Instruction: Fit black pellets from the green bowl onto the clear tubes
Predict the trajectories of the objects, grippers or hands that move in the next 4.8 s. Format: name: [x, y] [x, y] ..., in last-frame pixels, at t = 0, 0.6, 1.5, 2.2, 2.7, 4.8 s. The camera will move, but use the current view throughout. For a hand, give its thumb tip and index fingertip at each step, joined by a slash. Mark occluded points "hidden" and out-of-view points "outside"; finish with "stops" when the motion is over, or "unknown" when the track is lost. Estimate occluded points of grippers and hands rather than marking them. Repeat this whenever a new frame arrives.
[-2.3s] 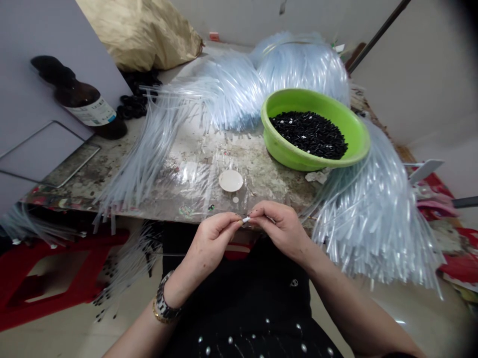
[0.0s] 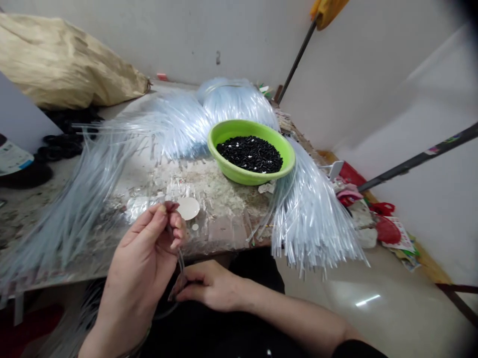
clear plastic tube: [181, 266] [362, 158] hidden hidden hidden hidden
left hand: [173, 209]/[173, 207] [201, 239]/[199, 232] [199, 250]/[200, 246] [77, 200]/[75, 204] [78, 202]/[82, 205] [77, 304]/[81, 283]
right hand: [176, 299]/[177, 302] [354, 173]/[346, 171] [299, 148]/[301, 150] [269, 202]/[265, 201] [257, 236]/[251, 238] [226, 162]/[227, 158]

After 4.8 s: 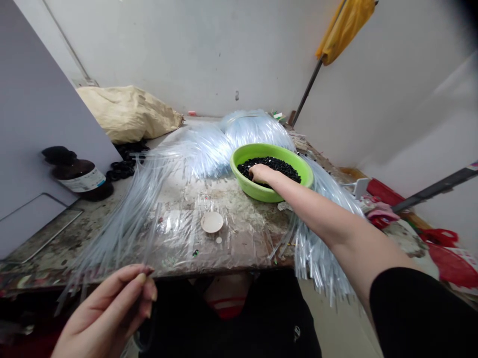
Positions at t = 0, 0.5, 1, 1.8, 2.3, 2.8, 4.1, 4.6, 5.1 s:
clear plastic tube: [147, 264] [176, 252] [213, 247] [215, 258] [217, 258] [214, 260] [202, 260] stops
small black pellet: hidden [256, 171] [228, 246] [222, 263] [225, 264] [223, 265] hidden [215, 223] [216, 225]
left hand: [142, 286]/[141, 272] [186, 261]/[182, 257] [221, 257]/[218, 261] [222, 264]/[220, 278] [224, 267]/[222, 278] [222, 269]/[220, 279] [205, 267]/[209, 268] [199, 264]/[205, 260] [202, 261]/[209, 258]
right hand: [247, 179]/[248, 176] [258, 169]/[256, 167] [228, 250]/[230, 247] [227, 265]/[225, 268] [229, 264]/[227, 269] [228, 267]/[224, 271] [221, 220]/[222, 221] [218, 219]/[217, 224] [219, 224]/[218, 229]

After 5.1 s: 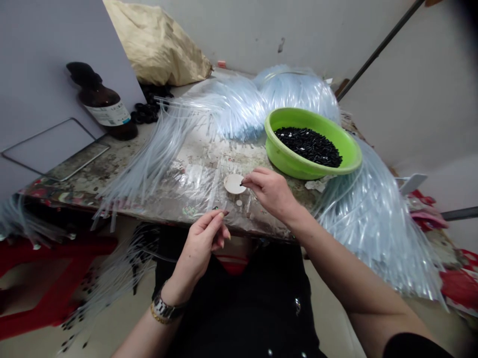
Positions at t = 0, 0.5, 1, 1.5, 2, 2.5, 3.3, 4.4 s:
clear plastic tube: [223, 212] [234, 218] [237, 220] [238, 223] [240, 227] [241, 229] [245, 230] [247, 234]
small black pellet: [241, 184] [245, 207] [245, 215] [247, 220] [248, 225] [248, 227] [251, 229] [253, 233]
left hand: [224, 215]/[229, 215] [234, 222]/[238, 221] [235, 225]/[239, 225] [237, 227]/[240, 230] [240, 230]/[243, 236] [240, 232]/[246, 237] [245, 232]/[247, 239] [246, 238]/[252, 241]
right hand: [245, 183]/[241, 189] [250, 208]/[249, 212] [251, 215]/[250, 220] [254, 219]/[253, 227] [257, 225]/[255, 236] [255, 228]/[254, 235] [257, 229]/[255, 235] [261, 232]/[258, 240]

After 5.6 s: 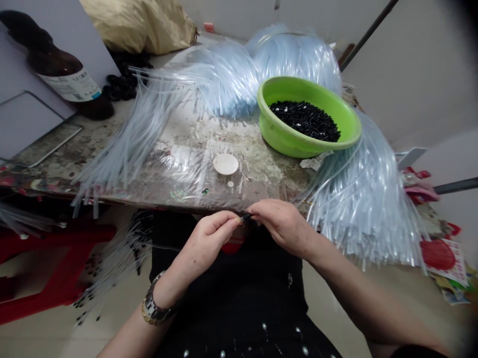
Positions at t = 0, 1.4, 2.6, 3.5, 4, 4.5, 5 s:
clear plastic tube: [239, 217] [238, 219] [240, 208] outside [444, 107] hidden hidden
small black pellet: [246, 215] [244, 217] [246, 201] outside [415, 44] hidden hidden
left hand: [241, 220]/[242, 234] [237, 221]/[243, 226] [238, 209]/[242, 209] [236, 196]/[231, 191] [227, 196]/[223, 193] unknown
right hand: [254, 216]/[247, 217] [253, 217]/[251, 224] [254, 210]/[245, 212] outside [440, 81]/[427, 88] [363, 111]/[362, 114] [327, 120]/[323, 119]

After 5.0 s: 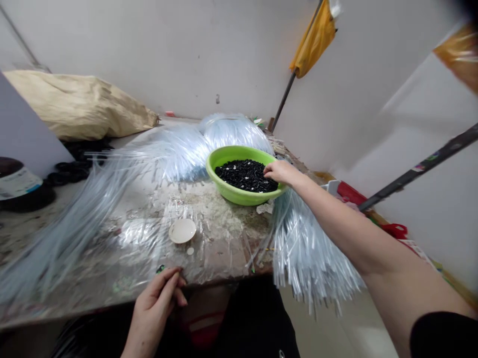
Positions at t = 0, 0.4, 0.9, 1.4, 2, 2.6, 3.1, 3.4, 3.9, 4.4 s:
clear plastic tube: hidden hidden hidden hidden [53, 229] hidden [9, 330] [92, 309] [169, 291] [178, 287]
small black pellet: hidden hidden hidden [256, 193] [245, 255] [223, 275] [219, 263] [213, 257] [193, 287] [187, 296]
left hand: [182, 275]/[182, 271] [128, 272]/[135, 263] [82, 234]/[82, 239] [86, 231]/[94, 231] [56, 216]/[58, 210] outside unknown
right hand: [267, 175]/[264, 174] [254, 187]/[253, 184] [254, 179]/[254, 180] [256, 191]/[258, 193] [252, 258]/[248, 255] [225, 276]/[225, 276] [220, 264]/[223, 266] [212, 260]/[218, 260] [196, 289]/[197, 291] [190, 300]/[188, 307]

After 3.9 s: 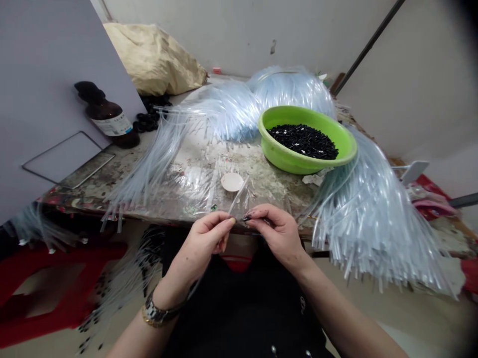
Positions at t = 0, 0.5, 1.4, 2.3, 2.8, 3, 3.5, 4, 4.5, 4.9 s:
clear plastic tube: [228, 215] [235, 215] [231, 211] [217, 206] [214, 208] [214, 208] [213, 209] [218, 209] [228, 213] [234, 215]
small black pellet: [246, 218] [242, 222] [240, 220] [244, 183] [239, 182] [237, 182] [231, 181] [235, 184] [239, 204] [240, 208]
left hand: [237, 220]/[235, 226] [242, 222]/[238, 233] [238, 220]/[237, 224] [220, 213]/[222, 213] [217, 214]/[219, 218] [217, 215]/[219, 217] [217, 215]/[215, 216] [220, 214]/[223, 213] [229, 218]/[234, 216] [232, 220]/[237, 220]
right hand: [249, 220]/[250, 222] [244, 226]/[242, 230] [244, 222]/[240, 225] [248, 183]/[248, 187] [242, 179]/[242, 182] [239, 182]/[239, 184] [234, 178]/[234, 183] [238, 183]/[237, 189] [243, 203]/[242, 208] [246, 207]/[244, 213]

